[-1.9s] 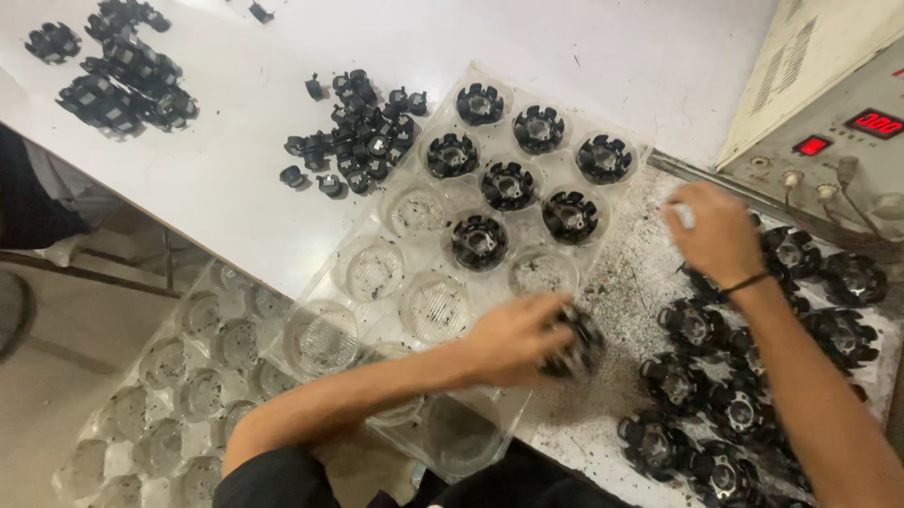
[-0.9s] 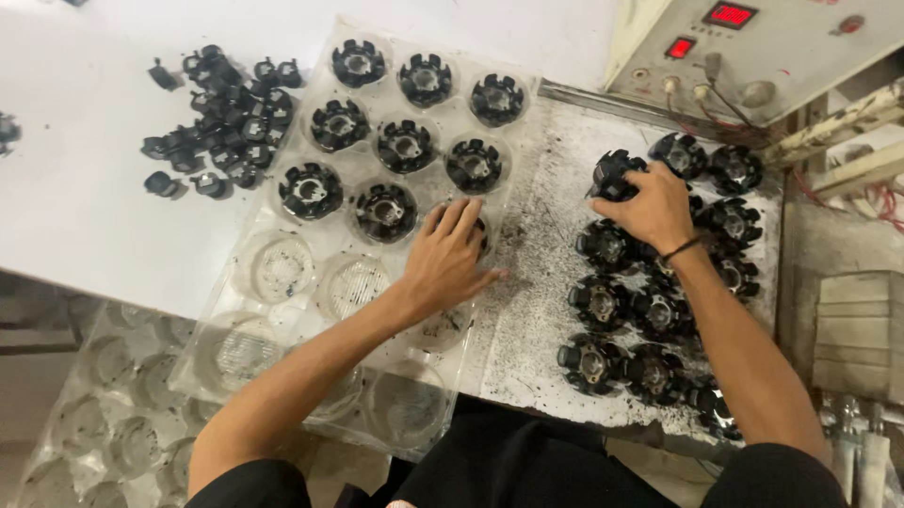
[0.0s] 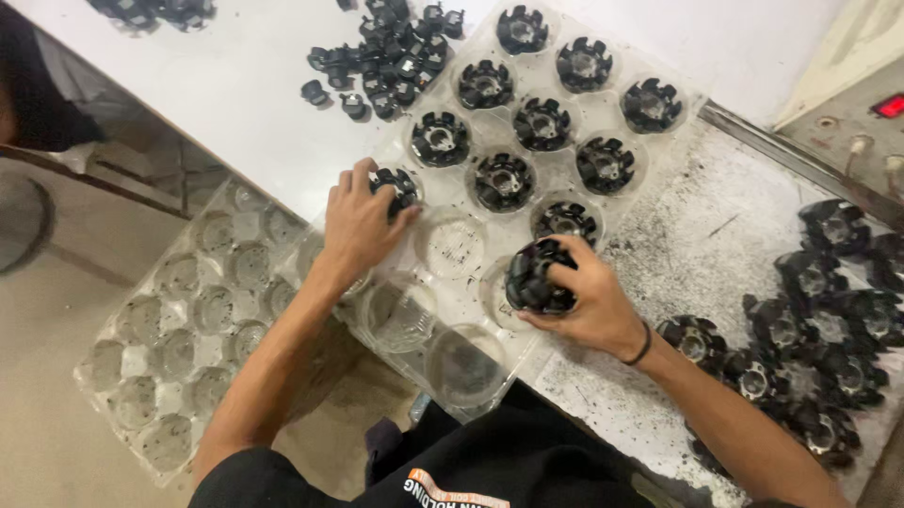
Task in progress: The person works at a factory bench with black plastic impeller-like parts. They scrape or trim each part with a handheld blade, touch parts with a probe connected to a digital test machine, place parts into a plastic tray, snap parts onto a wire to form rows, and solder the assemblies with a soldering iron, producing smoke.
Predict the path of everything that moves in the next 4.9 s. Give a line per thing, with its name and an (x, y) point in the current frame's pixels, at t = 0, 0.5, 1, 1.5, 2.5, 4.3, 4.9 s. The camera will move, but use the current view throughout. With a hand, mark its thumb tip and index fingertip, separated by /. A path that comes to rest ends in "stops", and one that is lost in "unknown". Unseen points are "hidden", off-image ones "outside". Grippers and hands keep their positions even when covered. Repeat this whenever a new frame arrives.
clear plastic tray: (205, 325) (205, 325) (205, 325) (205, 325) (205, 325) (354, 299) (496, 191)
black impeller-like part: (393, 190) (407, 188) (413, 189) (404, 194) (404, 194) (404, 194) hidden
black impeller-like part: (541, 277) (448, 245) (460, 233) (460, 233) (460, 233) (460, 233) hidden
black impeller-like part: hidden hidden hidden (832, 223) (462, 354) (491, 355) hidden
black impeller-like part: hidden hidden hidden hidden hidden (771, 315) (777, 228)
left hand: (418, 213)/(388, 208) (428, 190)/(418, 197) (449, 210)/(411, 199) (572, 266)/(553, 245) (379, 301)/(364, 282) (482, 52)/(485, 43) (581, 91)/(596, 47)
right hand: (531, 317)/(540, 274) (438, 299)/(452, 250) (624, 352)/(624, 293) (784, 232)/(833, 204) (504, 389)/(467, 353) (724, 322)/(769, 277) (738, 237)/(777, 188)

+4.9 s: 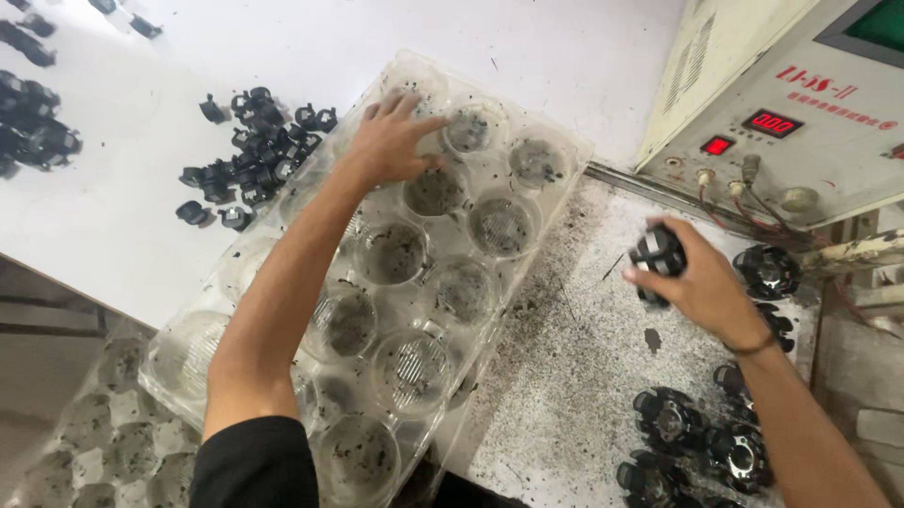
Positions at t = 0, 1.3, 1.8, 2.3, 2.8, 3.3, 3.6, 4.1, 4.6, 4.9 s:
black impeller-like part: (658, 261) (532, 148) stops
black impeller-like part: (653, 282) (465, 123) stops
black impeller-like part: hidden (767, 265) (775, 325) (728, 329) (498, 200) (415, 196) (430, 183) stops
black impeller-like part: hidden (643, 483) (643, 483) (654, 494) (558, 382) (371, 140) (403, 92) stops
black impeller-like part: hidden hidden hidden hidden hidden hidden hidden (713, 396) (576, 287) (339, 198)
black impeller-like part: hidden outside outside outside outside outside outside outside (752, 430) (549, 328)
left hand: (457, 163)/(462, 122) (429, 157)/(443, 116) (599, 371)/(643, 360) outside/(648, 486) (525, 403)/(533, 377) (403, 157)/(380, 138) (440, 105)/(405, 85) (653, 478)/(696, 467) (551, 352)/(574, 331) (344, 231)/(329, 210)
right hand: (624, 276)/(648, 224) (728, 273)/(762, 273) (719, 342)/(759, 341) (679, 349)/(717, 329) (476, 230)/(499, 184) (398, 248)/(426, 205) (485, 301)/(482, 265) (699, 403)/(719, 368) (691, 387)/(723, 353) (529, 350)/(538, 299)

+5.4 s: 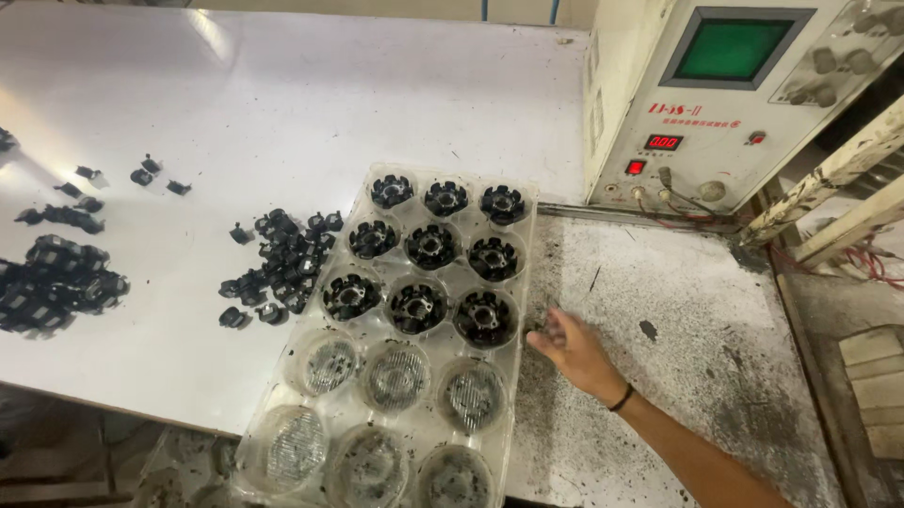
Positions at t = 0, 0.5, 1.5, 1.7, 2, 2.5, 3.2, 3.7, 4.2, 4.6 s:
clear plastic tray: hidden hidden (482, 179) (485, 149) (475, 166) stops
clear plastic tray: (410, 325) (411, 333) (466, 140) (469, 101) (480, 105) stops
pile of small black plastic parts: (280, 264) (280, 264) (280, 264) (280, 264) (280, 264) (288, 261) (294, 271) (361, 283) (556, 290) (669, 289)
left hand: (300, 447)/(269, 437) (363, 478)/(329, 452) (482, 210)/(441, 238) (481, 167)/(447, 191) (404, 223)/(372, 204) (310, 285)/(254, 260) (281, 267)/(264, 247) (340, 262)/(326, 246) (540, 263)/(538, 247) (604, 287)/(616, 261)
right hand: (522, 341)/(533, 314) (489, 328)/(514, 306) (554, 161)/(559, 152) (551, 187)/(564, 164) (512, 234)/(511, 213) (290, 244)/(284, 207) (278, 264)/(261, 238) (335, 264)/(324, 238) (555, 273)/(548, 243) (594, 368)/(590, 328)

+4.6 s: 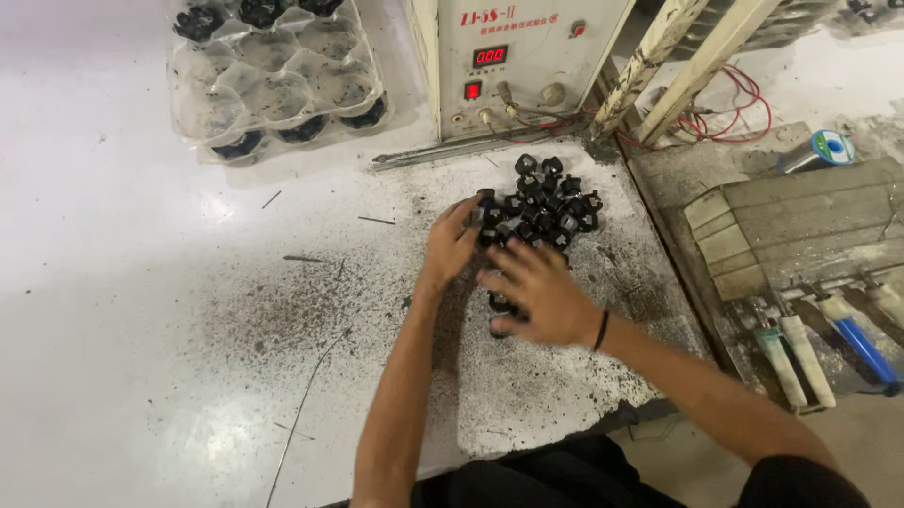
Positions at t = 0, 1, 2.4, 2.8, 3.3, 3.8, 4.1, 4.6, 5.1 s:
pile of small black plastic parts: (537, 219) (562, 215) stops
small black plastic part: hidden (453, 256) (465, 271) (461, 259) (461, 255) stops
small black plastic part: hidden hidden (497, 299) (468, 294) (467, 289) (463, 283) stops
small black plastic part: hidden hidden hidden hidden (530, 237) (506, 284) (467, 302) stops
small black plastic part: hidden hidden hidden hidden hidden (519, 254) (519, 254) (514, 253) (494, 337)
left hand: (483, 224)/(486, 193) (449, 268)/(469, 244) (465, 285)/(480, 259) (465, 284)/(479, 263) (474, 308)/(481, 261) (471, 302)/(481, 253) (466, 293)/(479, 258) (469, 316)/(480, 250) (466, 320)/(479, 253)
right hand: (492, 316)/(479, 275) (497, 263)/(502, 240) (509, 305)/(506, 287) (479, 304)/(483, 297) (526, 258)/(519, 240) (503, 298)/(511, 280) (482, 317)/(485, 311) (516, 273)/(505, 251) (498, 340)/(498, 327)

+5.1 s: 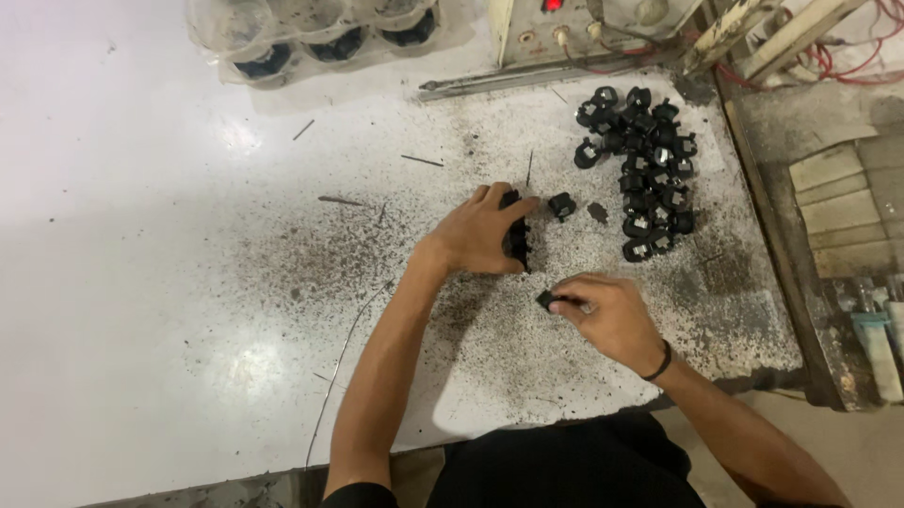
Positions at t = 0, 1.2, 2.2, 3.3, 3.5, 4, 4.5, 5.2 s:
small black plastic part: (548, 299) (524, 279) stops
small black plastic part: hidden hidden (636, 252) (549, 354) (531, 344) (537, 347) (531, 343) hidden
small black plastic part: hidden hidden hidden hidden hidden (622, 233) (589, 283) (536, 368)
left hand: (515, 277)/(535, 203) (519, 296)/(532, 199) (516, 310)/(521, 300) (521, 332)/(523, 326) (522, 331)/(525, 324) (523, 353)/(529, 345) (513, 349)/(520, 338) (521, 364)/(530, 350)
right hand: (550, 302)/(551, 288) (553, 214)/(574, 207) (538, 339)/(543, 330) (560, 356)/(556, 341) (539, 363)/(546, 359) (620, 247)/(619, 225) (613, 302)/(595, 281) (606, 297)/(611, 283)

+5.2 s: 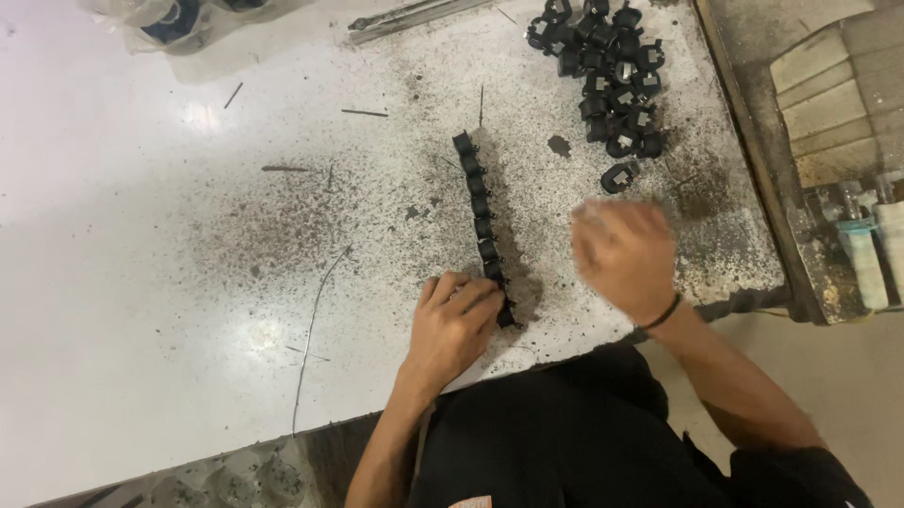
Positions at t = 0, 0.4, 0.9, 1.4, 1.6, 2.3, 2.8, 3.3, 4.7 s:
small black plastic part: (619, 178) (537, 173) (492, 135) (497, 138) (497, 136) (499, 149) hidden hidden hidden
small black plastic part: hidden hidden hidden hidden hidden (539, 201) (504, 168) (507, 174) (512, 184)
left hand: (492, 314)/(498, 300) (501, 300)/(502, 283) (467, 147)/(473, 129) (490, 141)/(497, 128) (493, 139)/(499, 122) (500, 161)/(515, 129) (508, 186)/(522, 137) (510, 186)/(524, 134) (519, 236)/(544, 125)
right hand: (575, 236)/(580, 221) (542, 176)/(554, 180) (534, 52)/(536, 37) (510, 176)/(519, 172) (541, 105)/(554, 90) (546, 204)/(535, 188) (568, 121)/(564, 115) (553, 168)/(577, 150) (586, 197)/(591, 186)

